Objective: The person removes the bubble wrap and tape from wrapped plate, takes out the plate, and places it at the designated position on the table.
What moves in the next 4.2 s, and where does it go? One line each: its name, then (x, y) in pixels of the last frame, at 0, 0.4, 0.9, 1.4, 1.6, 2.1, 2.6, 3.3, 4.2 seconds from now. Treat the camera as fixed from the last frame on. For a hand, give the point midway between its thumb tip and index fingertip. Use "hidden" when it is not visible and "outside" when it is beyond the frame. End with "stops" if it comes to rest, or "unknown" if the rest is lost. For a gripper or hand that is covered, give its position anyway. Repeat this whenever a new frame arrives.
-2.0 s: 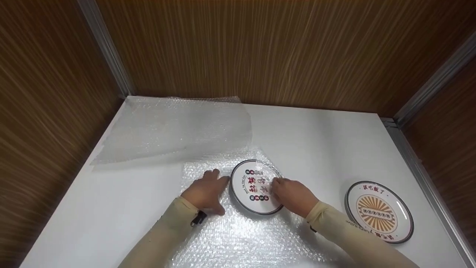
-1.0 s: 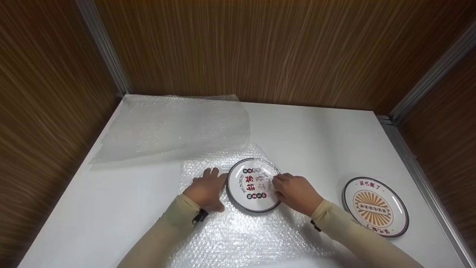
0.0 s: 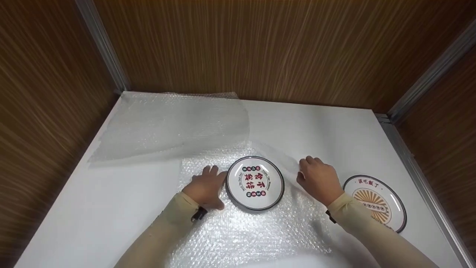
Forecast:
right hand: (307, 172) (311, 170) (314, 169) (313, 167) (313, 167) (299, 159) (294, 172) stops

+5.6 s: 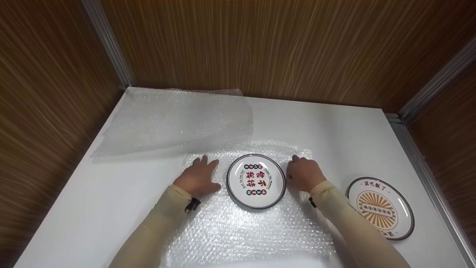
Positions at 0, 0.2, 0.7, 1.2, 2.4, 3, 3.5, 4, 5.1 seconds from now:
left hand: (222, 171) (223, 172) (224, 171) (224, 172) (223, 189) (220, 186) (217, 186) (221, 185) (226, 183)
right hand: (297, 174) (296, 175) (298, 172) (298, 172) (283, 171) stops

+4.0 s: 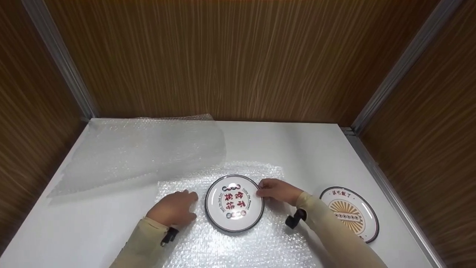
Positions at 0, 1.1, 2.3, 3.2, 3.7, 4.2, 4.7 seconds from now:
white plate with red Chinese characters: (234, 203) (236, 203) (302, 159) (304, 148) stops
right hand: (261, 192) (262, 192) (326, 156) (327, 151) (327, 157) (328, 156) (334, 179)

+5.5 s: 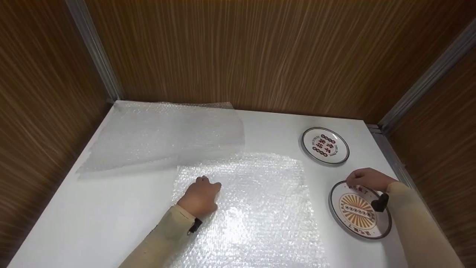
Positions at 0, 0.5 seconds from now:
plate with orange sunburst: (360, 210) (348, 200)

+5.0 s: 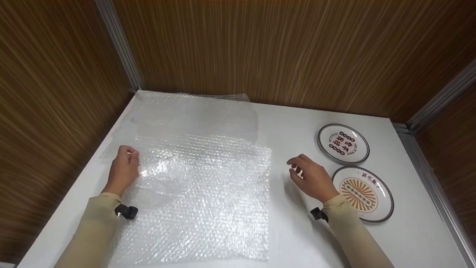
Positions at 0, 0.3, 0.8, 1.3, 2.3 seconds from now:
clear bubble wrap sheet: (197, 196) (188, 183) (185, 178) (181, 181) (181, 181)
left hand: (140, 150) (129, 143) (122, 138) (138, 141) (208, 186)

